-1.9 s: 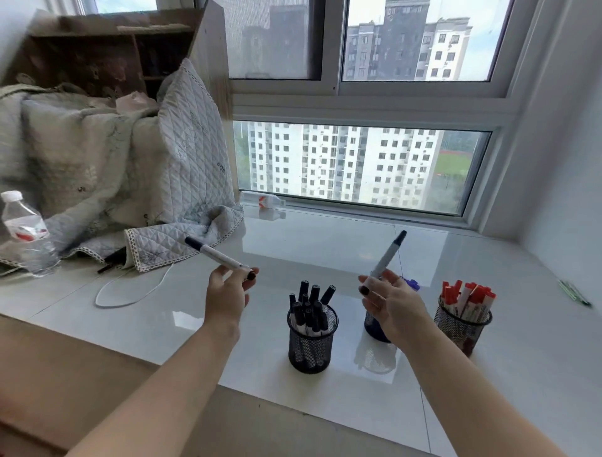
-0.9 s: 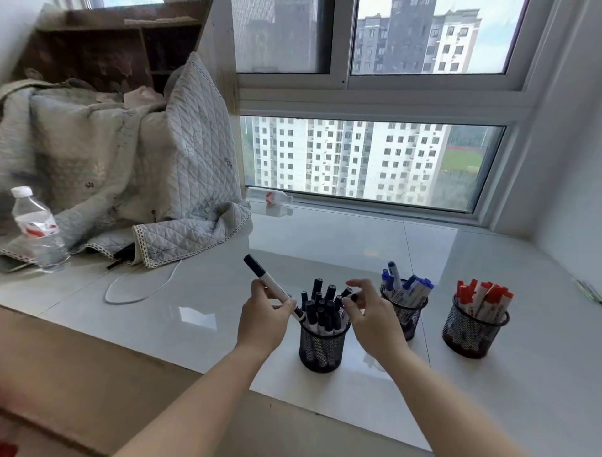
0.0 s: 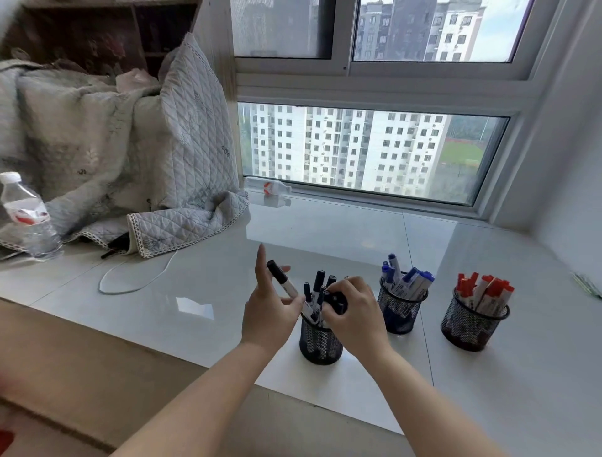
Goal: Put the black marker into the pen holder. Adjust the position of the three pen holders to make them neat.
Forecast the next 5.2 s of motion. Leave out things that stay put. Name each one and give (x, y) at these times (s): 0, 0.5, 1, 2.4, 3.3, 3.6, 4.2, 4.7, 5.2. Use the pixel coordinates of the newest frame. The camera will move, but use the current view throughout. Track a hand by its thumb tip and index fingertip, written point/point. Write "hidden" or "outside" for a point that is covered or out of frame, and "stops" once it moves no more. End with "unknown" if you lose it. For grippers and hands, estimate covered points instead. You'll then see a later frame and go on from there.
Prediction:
mesh pen holder with black markers: (321, 337) (321, 337) (328, 342) (311, 300) (335, 311) stops
mesh pen holder with blue markers: (400, 306) (400, 306) (400, 306) (395, 321) (393, 380) (395, 374) stops
black-capped marker: (290, 288) (307, 300) (309, 313) hidden hidden hidden hidden hidden hidden
blue-capped marker: hidden hidden hidden hidden (367, 354) (373, 356) (373, 333) (326, 289) (311, 304)
blue-capped marker: hidden hidden hidden hidden hidden (413, 354) (435, 331) (464, 278) (482, 323)
blue-capped marker: hidden hidden hidden (389, 288) (385, 334) (393, 329) stops
left hand: (303, 297)/(268, 243) (314, 298)/(314, 270) (331, 328)/(303, 277) (321, 315)/(288, 288) (363, 349)/(360, 334) (373, 343)/(372, 335) (368, 311)/(366, 316) (301, 304)/(304, 310) (339, 315)/(340, 309)
right hand: (324, 301)/(326, 291) (329, 299)/(322, 287) (336, 297)/(329, 288) (374, 331)/(406, 318) (380, 376)/(426, 349) (412, 341)/(420, 339) (430, 306)/(438, 318) (492, 292)/(484, 291) (441, 327)/(446, 319)

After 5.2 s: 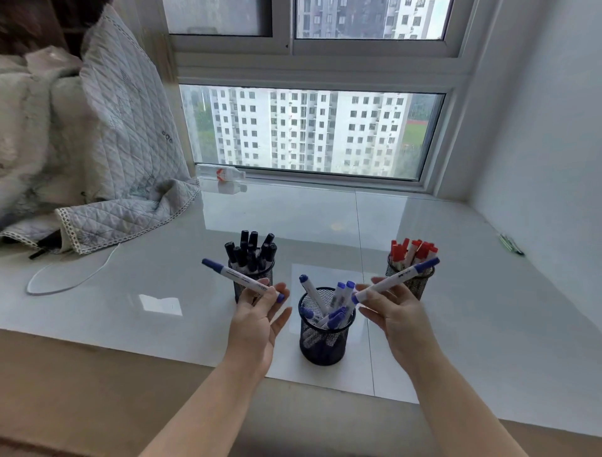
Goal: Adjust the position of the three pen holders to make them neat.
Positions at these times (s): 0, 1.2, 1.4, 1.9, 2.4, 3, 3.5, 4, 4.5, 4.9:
blue-capped marker: (244, 280) (292, 294) (301, 302) (304, 296) hidden hidden hidden hidden hidden hidden
blue-capped marker: (396, 279) (337, 319) (337, 321) (337, 319) (337, 323) (340, 322) (340, 322) (340, 322) (340, 322) hidden
blue-capped marker: (314, 295) (314, 295) (314, 295) (314, 295) (314, 295) (324, 291) (322, 279) (295, 241) (279, 232) (287, 244)
blue-capped marker: hidden hidden hidden hidden (346, 308) (346, 306) (355, 287) (377, 238) (380, 258) (353, 293)
left hand: (272, 288)/(272, 281) (306, 291)/(301, 282) (310, 288)/(294, 272) (305, 272)/(302, 279) (309, 293)/(307, 293) (324, 271)/(319, 268) (325, 256)/(314, 259) (266, 221)/(267, 238) (299, 250)/(296, 240) (303, 249)/(309, 259)
right hand: (365, 288)/(369, 280) (350, 302)/(343, 300) (350, 303)/(341, 297) (349, 305)/(340, 304) (348, 307)/(339, 305) (344, 287)/(349, 290) (351, 258)/(356, 271) (403, 242)/(395, 245) (350, 276)/(358, 267) (344, 287)/(346, 289)

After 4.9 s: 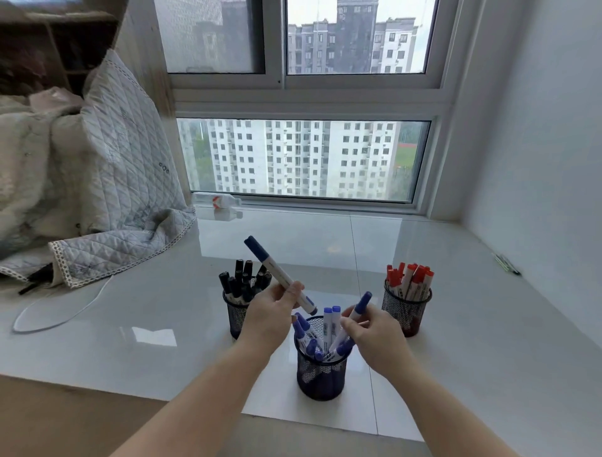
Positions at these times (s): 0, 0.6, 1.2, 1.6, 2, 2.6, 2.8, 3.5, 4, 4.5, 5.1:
blue-capped marker: (280, 275) (299, 301) (307, 319) (313, 334) hidden hidden hidden hidden hidden hidden hidden
blue-capped marker: (350, 322) (337, 336) (332, 354) hidden hidden hidden hidden hidden hidden hidden hidden
blue-capped marker: (327, 330) (327, 330) (327, 330) (327, 330) (324, 329) (320, 330) (321, 332) (284, 242) (261, 254) (280, 275) (309, 304)
blue-capped marker: (336, 327) (336, 327) (336, 327) (336, 327) (335, 327) (334, 327) (338, 326) (382, 259) (356, 290) (342, 328) (339, 342)
left hand: (297, 278)/(304, 289) (304, 290)/(301, 301) (309, 304)/(305, 288) (320, 307)/(320, 305) (327, 307)/(332, 302) (322, 315)/(325, 305) (325, 316)/(328, 310) (266, 252)/(273, 254) (283, 259)/(288, 262) (296, 281)/(285, 275) (315, 301)/(299, 275)
right hand: (341, 317)/(343, 319) (341, 310)/(336, 292) (350, 310)/(341, 311) (337, 308)/(328, 307) (321, 316)/(323, 309) (329, 323)/(335, 319) (336, 318)/(337, 323) (381, 272)/(382, 271) (341, 294)/(338, 297) (341, 314)/(331, 310) (313, 379)/(339, 309)

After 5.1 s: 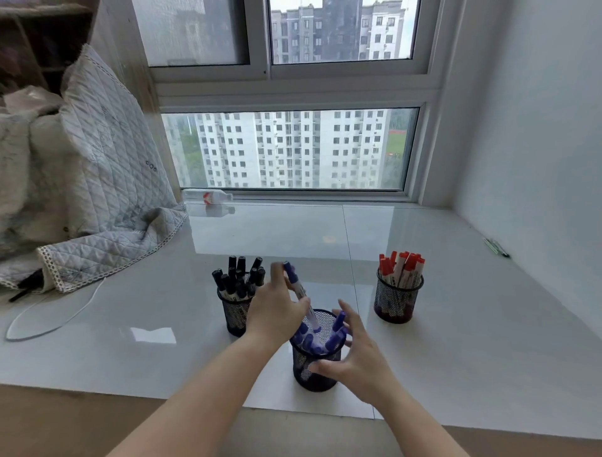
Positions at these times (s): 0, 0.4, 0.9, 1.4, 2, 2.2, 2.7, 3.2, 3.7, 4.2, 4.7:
mesh pen holder with blue markers: (316, 358) (316, 360) (312, 339) (295, 309) (312, 302) stops
mesh pen holder with red markers: (397, 296) (397, 296) (397, 296) (397, 296) (397, 296) (397, 296) (398, 297) (384, 347) (372, 364) stops
blue-capped marker: (302, 297) (309, 323) hidden hidden hidden hidden hidden hidden hidden hidden hidden
blue-capped marker: (334, 333) (335, 329) (328, 309) (314, 283) (316, 277) stops
red-capped marker: hidden hidden hidden hidden hidden hidden hidden hidden hidden (362, 321) (359, 302)
red-capped marker: hidden hidden hidden hidden hidden hidden (416, 276) (399, 318) (388, 333) (382, 329) (395, 311)
left hand: (308, 293)/(292, 269) (310, 296)/(312, 294) (269, 330)/(274, 319) (286, 365)/(272, 339) (295, 362)/(285, 342) (333, 363)/(322, 341) (348, 364)/(331, 336) (331, 346)/(329, 340) (330, 316)/(329, 312) (372, 302)/(366, 292) (360, 280)/(355, 276)
right hand: (309, 370)/(333, 300) (302, 375)/(326, 319) (298, 352)/(326, 321) (289, 316)/(317, 292) (320, 322)/(343, 304) (382, 321)/(407, 314) (379, 303)/(409, 287) (360, 359)/(388, 335) (356, 363)/(397, 331) (377, 319)/(388, 327) (393, 300)/(399, 304)

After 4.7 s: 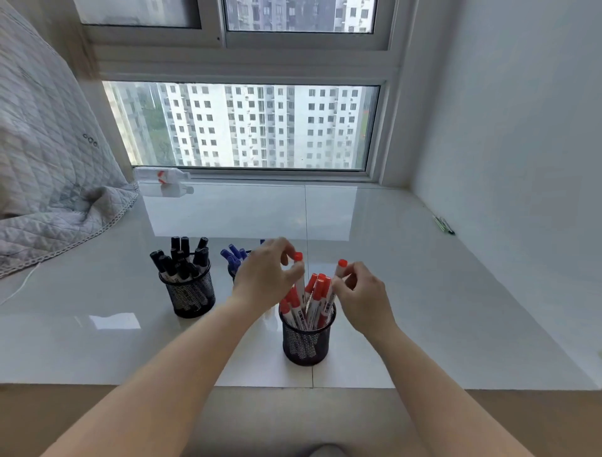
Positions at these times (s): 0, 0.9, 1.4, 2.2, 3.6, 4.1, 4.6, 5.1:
red-capped marker: (299, 279) (243, 258) (240, 262) (285, 289) hidden hidden hidden hidden
red-capped marker: (334, 286) (377, 254) (341, 289) (325, 309) hidden hidden hidden hidden
red-capped marker: hidden hidden hidden hidden (343, 257) (376, 234) (356, 260) (335, 285)
left hand: (300, 257)/(295, 254) (266, 262)/(270, 256) (263, 268)/(272, 280) (294, 290)/(293, 290) (336, 327)/(297, 284) stops
right hand: (333, 276)/(337, 279) (359, 264)/(358, 256) (327, 292)/(325, 300) (329, 293)/(329, 293) (346, 234)/(346, 241) (373, 257)/(372, 250) (328, 273)/(339, 254) (328, 286)/(350, 237)

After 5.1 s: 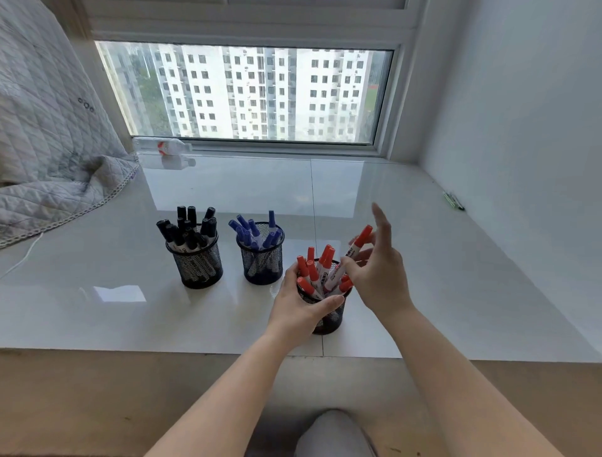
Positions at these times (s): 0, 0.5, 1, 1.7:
mesh pen holder with red markers: (324, 306) (324, 306) (319, 300) (319, 261)
red-capped marker: (349, 256) (334, 273) (331, 269) (333, 236)
left hand: (344, 298)/(307, 256) (344, 300)/(315, 263) (284, 325)/(272, 298) (280, 328)/(272, 306)
right hand: (341, 257)/(366, 206) (338, 259)/(329, 260) (300, 317)/(330, 279) (302, 273)/(334, 251)

